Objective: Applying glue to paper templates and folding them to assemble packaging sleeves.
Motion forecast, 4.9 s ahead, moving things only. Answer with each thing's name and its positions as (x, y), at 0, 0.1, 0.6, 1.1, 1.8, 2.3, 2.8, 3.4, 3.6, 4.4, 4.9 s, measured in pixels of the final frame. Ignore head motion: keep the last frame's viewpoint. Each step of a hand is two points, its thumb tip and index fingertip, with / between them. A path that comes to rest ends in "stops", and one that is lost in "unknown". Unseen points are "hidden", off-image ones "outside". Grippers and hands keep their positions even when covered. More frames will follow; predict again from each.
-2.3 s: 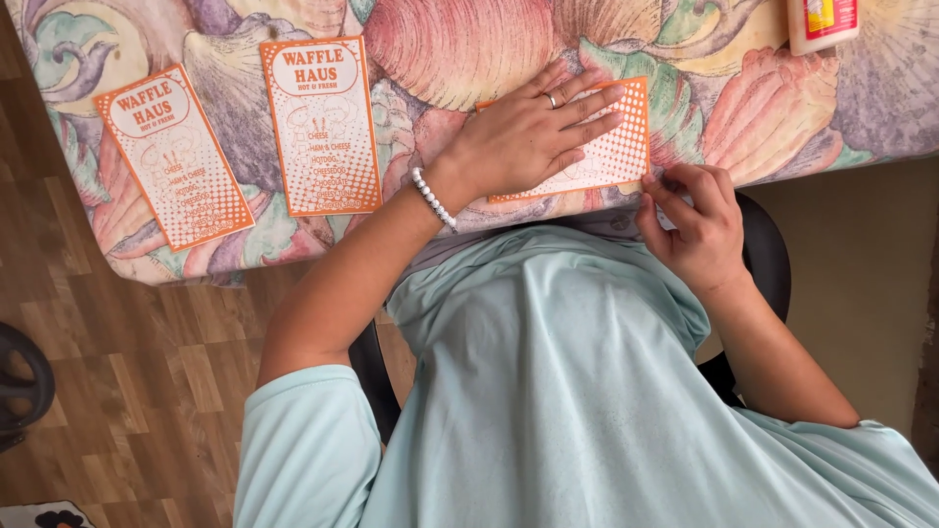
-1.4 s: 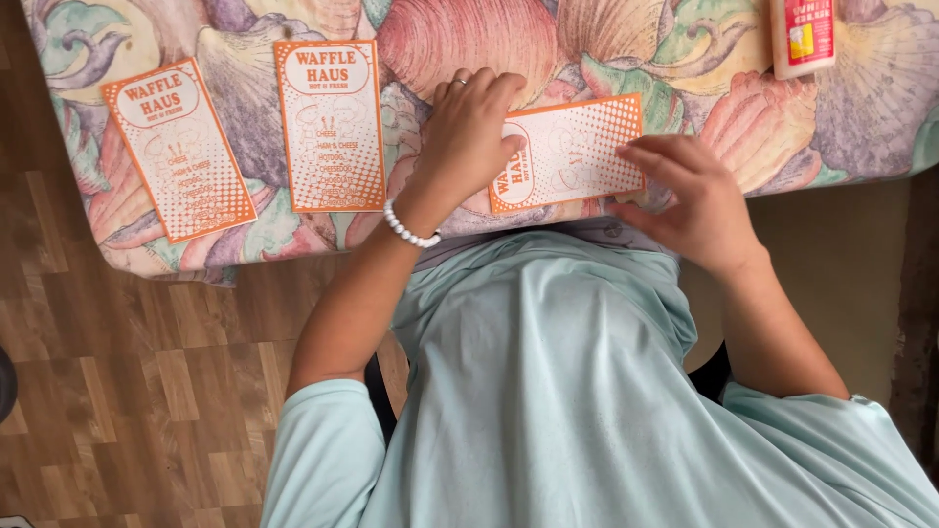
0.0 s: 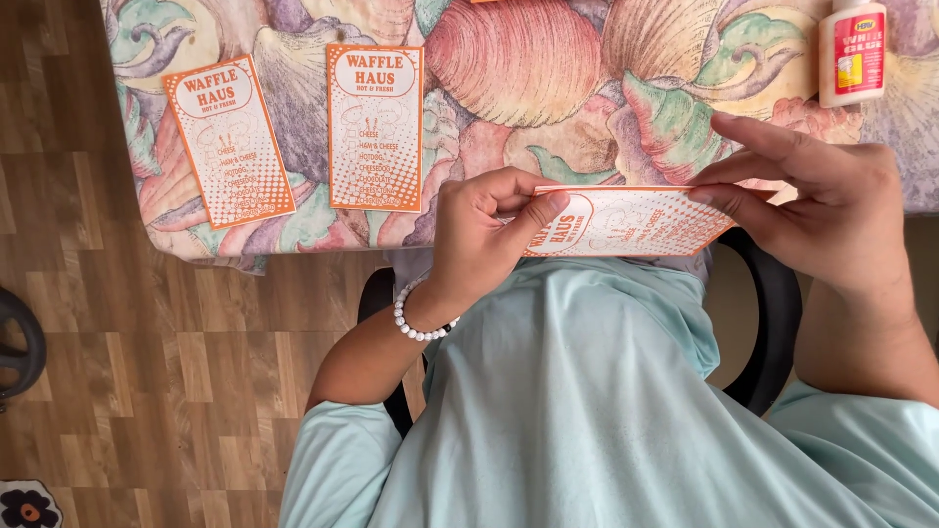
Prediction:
orange and white Waffle Haus paper sleeve: (628, 220) (628, 220) (622, 218) (628, 207) (652, 193) (648, 197) (658, 177) (660, 127) (672, 122) outside outside
orange and white Waffle Haus paper sleeve: (374, 128) (374, 128) (374, 128) (374, 128) (374, 128) (374, 128) (374, 128) (374, 128) (374, 128) (376, 123) (434, 150)
left hand: (561, 196)/(560, 197) (560, 198)/(560, 195) (553, 197)/(554, 196) (552, 172)/(552, 181) (579, 143)/(576, 111) (568, 140)/(562, 126) (594, 125)/(581, 37) (558, 111)/(545, 21) (569, 151)/(571, 124) (428, 224)/(422, 160) (435, 183)/(441, 174)
right hand: (703, 190)/(722, 121) (702, 190)/(717, 123) (690, 190)/(704, 122) (695, 174)/(714, 96) (699, 157)/(716, 76) (693, 157)/(710, 78) (692, 132)/(701, 40) (731, 100)/outside (736, 103)/outside outside (621, 63)/outside

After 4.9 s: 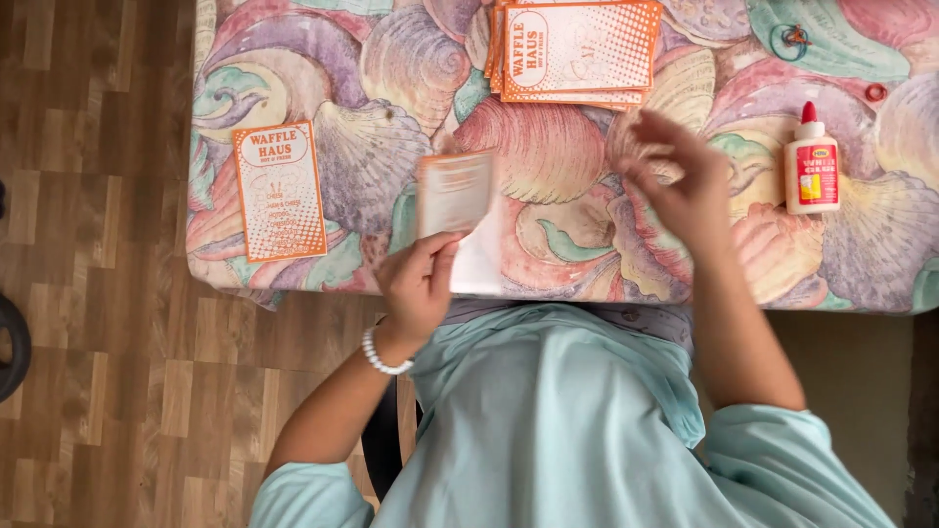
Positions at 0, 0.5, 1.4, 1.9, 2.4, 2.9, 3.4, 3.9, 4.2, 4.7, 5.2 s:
orange and white Waffle Haus paper sleeve: (458, 217) (658, 160) (660, 177) (655, 179) (651, 177) (656, 183) stops
white glue bottle with red nozzle: (811, 173) (811, 173) (814, 165) (746, 200) (697, 191) (661, 240) (635, 241) (633, 242) (652, 242) (695, 241) (743, 243)
left hand: (455, 245)/(461, 238) (515, 193)/(521, 181) (594, 252)/(609, 241) (584, 266)/(597, 248) (575, 264)/(573, 244) stops
right hand: (619, 164)/(638, 113) (642, 206)/(667, 173) (778, 179)/(840, 160) (772, 180)/(725, 175) (703, 176)/(684, 178) (624, 238)/(659, 215) (600, 240)/(628, 222) (603, 243)/(630, 226) (620, 239)/(649, 222) (668, 232)/(696, 222) (725, 230)/(740, 237)

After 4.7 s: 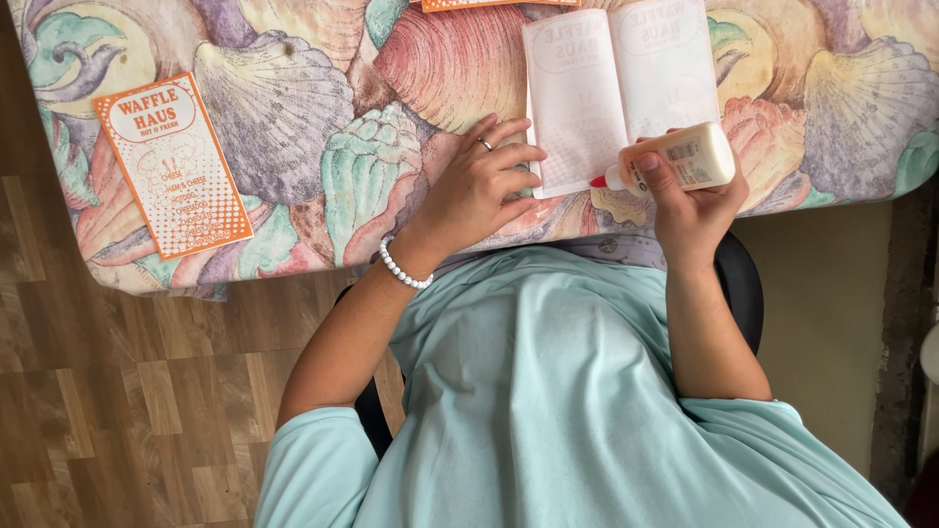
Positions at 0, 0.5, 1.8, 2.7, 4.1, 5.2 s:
orange and white Waffle Haus paper sleeve: (621, 95) (626, 94) (626, 94) (621, 95) (613, 97) (599, 109)
white glue bottle with red nozzle: (673, 161) (726, 156) (832, 142) (872, 139) (591, 117) (575, 25)
left hand: (535, 203)/(535, 188) (538, 201)/(533, 190) (539, 199)/(533, 189) (545, 185)/(542, 149) (543, 187)/(483, 99) (544, 188)/(486, 99)
right hand: (642, 155)/(671, 137) (704, 143)/(721, 148) (824, 118)/(822, 143) (887, 125)/(856, 126) (553, 121)/(580, 119) (548, 10)/(572, 21)

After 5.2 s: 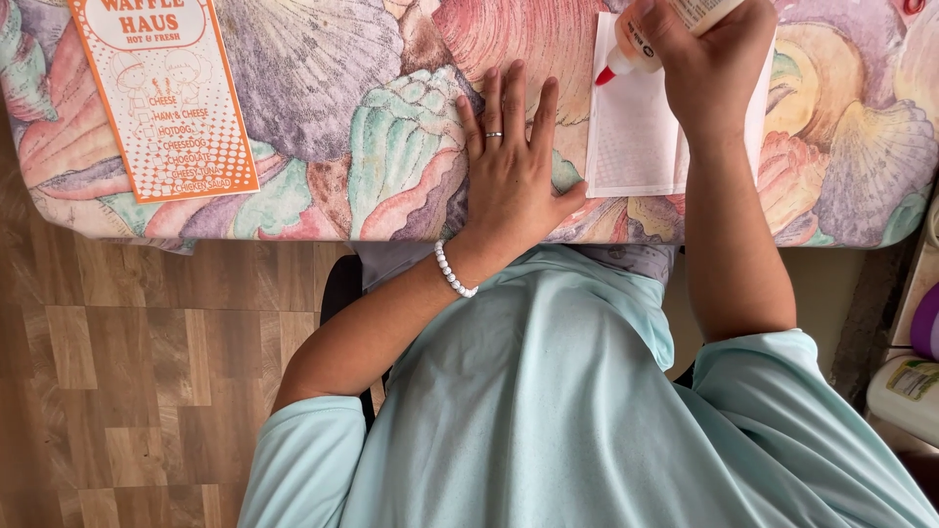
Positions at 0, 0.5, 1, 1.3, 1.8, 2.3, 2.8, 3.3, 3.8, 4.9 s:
orange and white Waffle Haus paper sleeve: (668, 114) (673, 106) (677, 104) (662, 131) (661, 120) (664, 116) (677, 117) (692, 103) (672, 118) (587, 134)
white glue bottle with red nozzle: (668, 19) (667, 5) outside (666, 69) (668, 30) (671, 21) (732, 52) (917, 110) (865, 110) (902, 109)
left hand: (584, 185)/(553, 79) (586, 187)/(551, 79) (585, 188)/(550, 79) (585, 188)/(549, 80) (586, 187)/(552, 79) (585, 188)/(551, 78) (582, 185)/(551, 78) (664, 76)/outside (678, 19)/outside (483, 139)/(558, 159)

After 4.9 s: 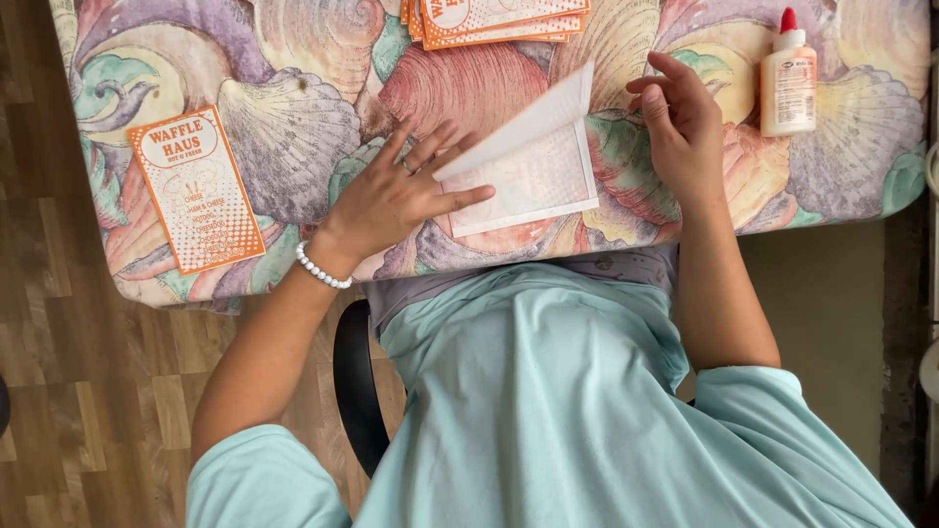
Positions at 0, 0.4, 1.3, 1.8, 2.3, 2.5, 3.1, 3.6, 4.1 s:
left hand: (436, 184)/(496, 189) (436, 204)/(446, 205) (483, 216)/(496, 175) (483, 224)/(493, 178) (565, 185)/(590, 143) (567, 185)/(591, 143) (569, 187)/(590, 144) (568, 188)/(598, 142) (571, 187)/(600, 142)
right hand: (649, 89)/(649, 60) (606, 144)/(609, 115) (573, 206)/(565, 205) (584, 209)/(575, 209) (575, 236)/(578, 213) (583, 239)/(585, 219) (588, 236)/(592, 217) (589, 232)/(593, 218) (613, 224)/(610, 216)

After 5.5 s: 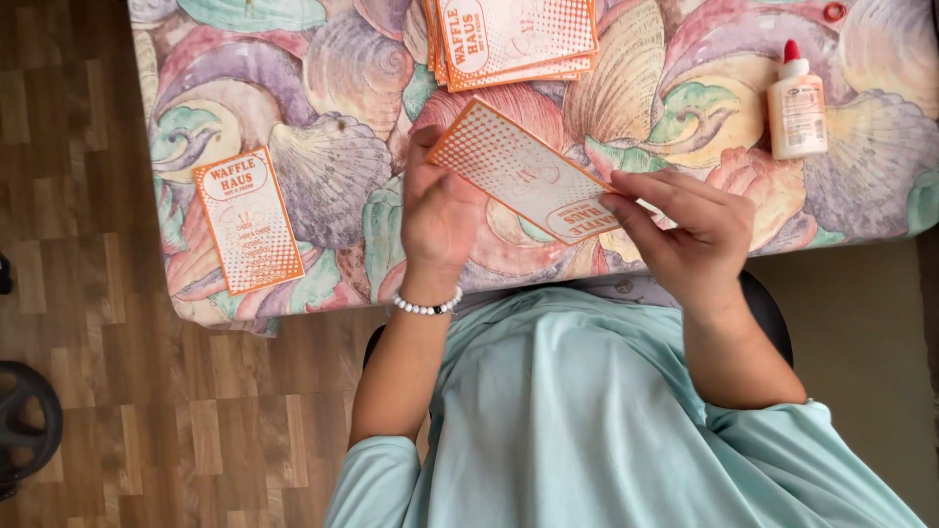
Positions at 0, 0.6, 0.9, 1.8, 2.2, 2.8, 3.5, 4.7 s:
orange and white Waffle Haus paper sleeve: (528, 173) (579, 178) (576, 179) (604, 179) (603, 188) (585, 145) (545, 173) (550, 173)
left hand: (458, 176)/(443, 130) (490, 153)/(491, 145) (478, 160)/(477, 151) (495, 180)/(492, 169) (484, 184)/(486, 179) (486, 145)/(485, 140) (494, 225)/(496, 223) (503, 219)/(516, 174)
right hand: (608, 197)/(615, 180) (666, 142)/(715, 77) (670, 142)/(732, 54) (716, 116)/(796, 24) (713, 114)/(800, 13) (675, 84)/(726, 13) (606, 209)/(600, 207) (612, 140)/(602, 119)

